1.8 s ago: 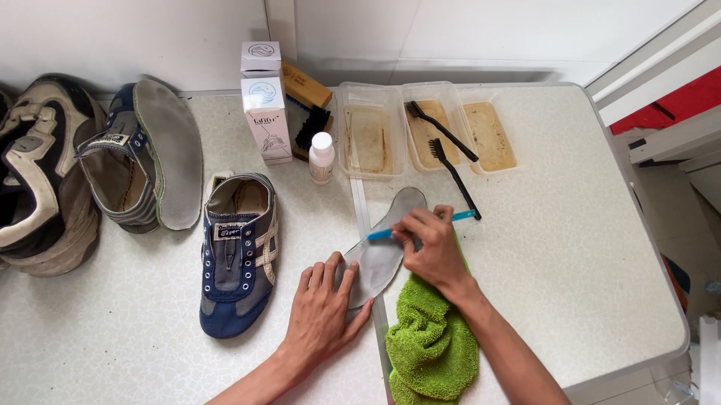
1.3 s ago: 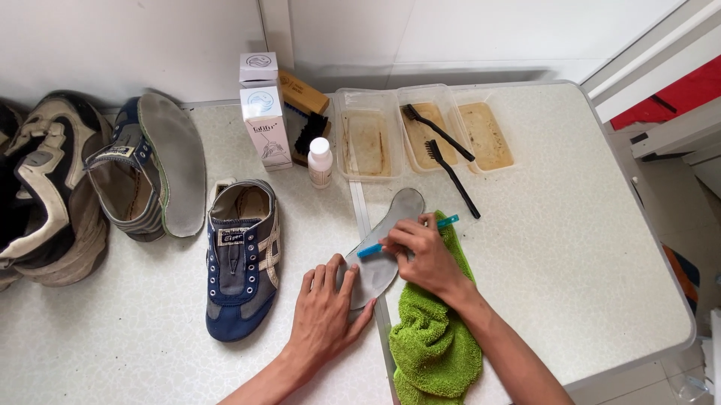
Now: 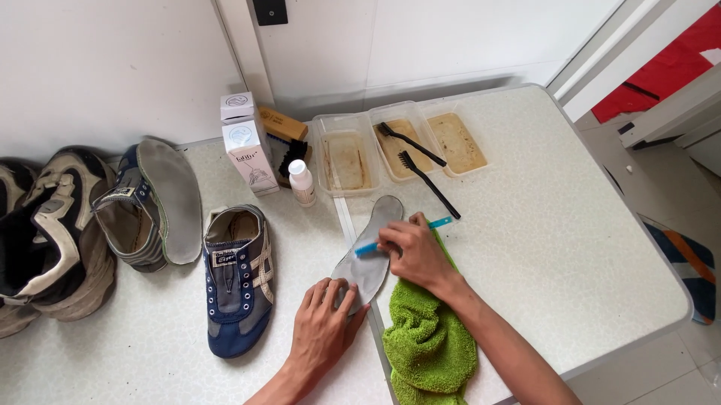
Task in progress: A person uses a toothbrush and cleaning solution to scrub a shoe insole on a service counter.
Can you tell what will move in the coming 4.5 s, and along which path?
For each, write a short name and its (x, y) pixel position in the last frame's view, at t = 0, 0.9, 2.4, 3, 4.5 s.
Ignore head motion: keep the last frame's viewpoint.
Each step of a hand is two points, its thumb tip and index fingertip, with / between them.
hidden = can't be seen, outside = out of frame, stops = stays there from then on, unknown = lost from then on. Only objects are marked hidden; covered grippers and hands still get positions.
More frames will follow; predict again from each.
left hand: (368, 307)/(353, 286) (364, 306)/(358, 290) (364, 306)/(360, 287) (366, 307)/(360, 286) (362, 311)/(368, 283)
right hand: (387, 245)/(382, 247) (387, 245)/(392, 246) (390, 238)/(380, 237) (395, 252)/(387, 251) (378, 245)/(368, 244)

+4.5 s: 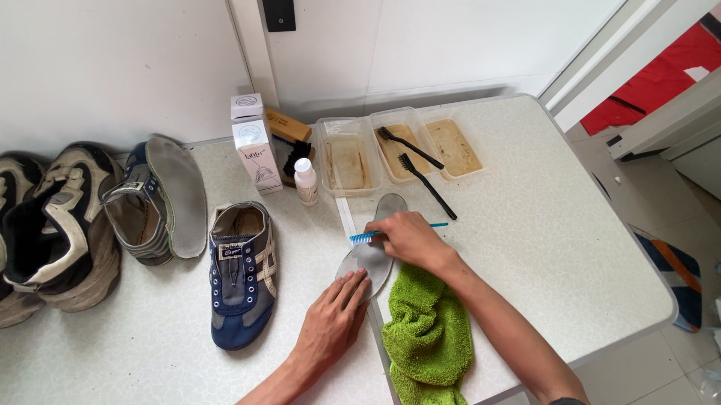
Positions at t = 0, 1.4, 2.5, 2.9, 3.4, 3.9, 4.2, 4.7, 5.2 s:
blue toothbrush: (399, 231) (406, 213) (393, 226) (382, 230) (398, 225) (397, 166) (376, 160) (390, 185) (395, 230)
left hand: (362, 305)/(368, 277) (360, 297)/(354, 279) (346, 299)/(355, 273) (360, 300)/(356, 276) (361, 296)/(356, 278) (346, 298)/(355, 276) (348, 302)/(356, 277) (359, 296)/(354, 279) (349, 299)/(355, 278)
right hand: (378, 241)/(368, 240) (382, 212)/(381, 208) (382, 240)/(372, 244) (373, 245)/(364, 249) (380, 238)/(384, 241) (370, 164)/(370, 166) (371, 167)/(356, 159) (363, 178)/(370, 181) (371, 247)/(372, 244)

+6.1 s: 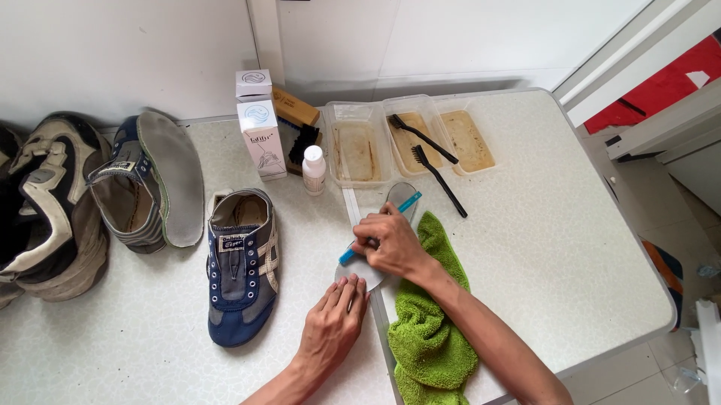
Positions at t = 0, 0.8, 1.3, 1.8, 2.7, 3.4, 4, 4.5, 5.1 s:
blue toothbrush: (381, 227) (399, 221) (425, 228) (417, 235) (414, 235) (414, 236) (414, 235) (425, 225) (414, 164)
right hand: (354, 247)/(364, 250) (376, 237)/(385, 241) (394, 234)/(408, 237) (386, 246)/(393, 242) (385, 246)/(391, 244) (385, 247)/(389, 242) (385, 245)/(391, 243) (392, 232)/(396, 225) (372, 168)/(377, 162)

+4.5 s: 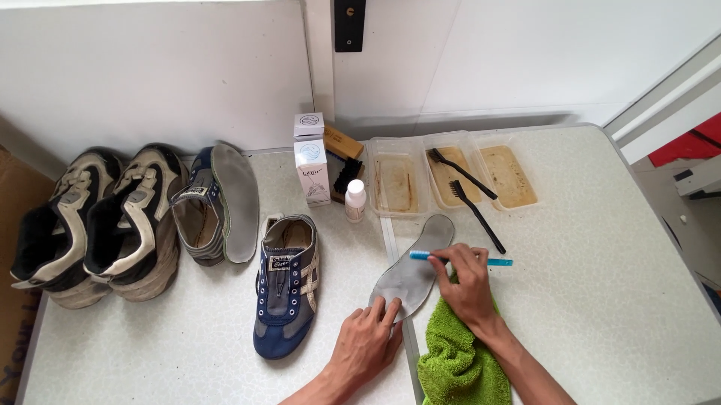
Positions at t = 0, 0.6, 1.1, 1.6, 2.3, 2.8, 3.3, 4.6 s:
blue toothbrush: (461, 259) (451, 198) (442, 267) (445, 269) (437, 273) (453, 261) (448, 236) (454, 277)
right hand: (427, 263)/(431, 256) (410, 201)/(416, 195) (407, 280)/(407, 272) (410, 280)/(410, 273) (407, 288)/(412, 290) (424, 273)/(427, 276) (416, 237)/(419, 244) (429, 293)/(435, 292)

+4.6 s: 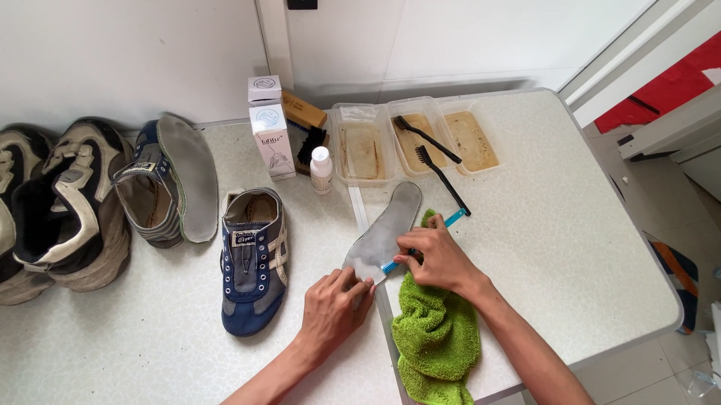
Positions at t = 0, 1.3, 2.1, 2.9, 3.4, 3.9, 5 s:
blue toothbrush: (421, 242) (410, 169) (408, 237) (421, 233) (420, 239) (417, 238) (414, 230)
left hand: (373, 286)/(367, 285) (373, 287)/(360, 285) (375, 282)/(360, 280) (375, 283)/(360, 277) (372, 282)/(356, 274) (371, 282)/(355, 279) (338, 275)/(359, 262)
right hand: (398, 259)/(403, 258) (368, 171)/(376, 171) (387, 255)/(389, 252) (397, 247)/(400, 251) (394, 248)/(402, 255) (391, 243)/(401, 249) (386, 240)/(384, 228)

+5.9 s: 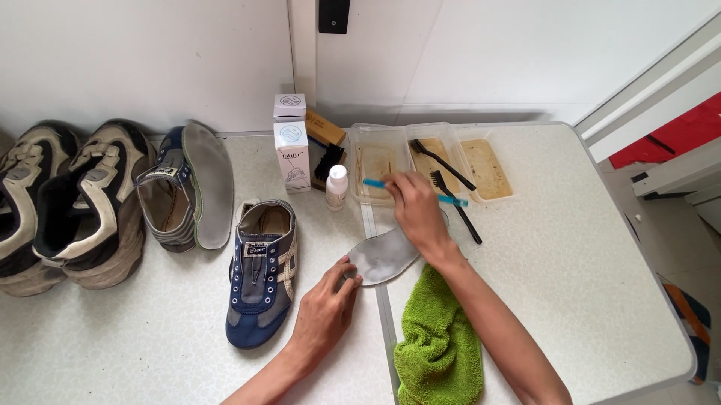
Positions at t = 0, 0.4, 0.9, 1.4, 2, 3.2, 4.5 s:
blue toothbrush: (415, 192) (432, 197) (409, 246) (418, 217) (423, 186) (395, 233) (419, 240)
right hand: (387, 187)/(382, 181) (398, 194)/(393, 188) (372, 261)/(374, 255) (381, 221)/(384, 219) (383, 185)/(388, 184) (365, 251)/(374, 255) (382, 252)/(386, 251)

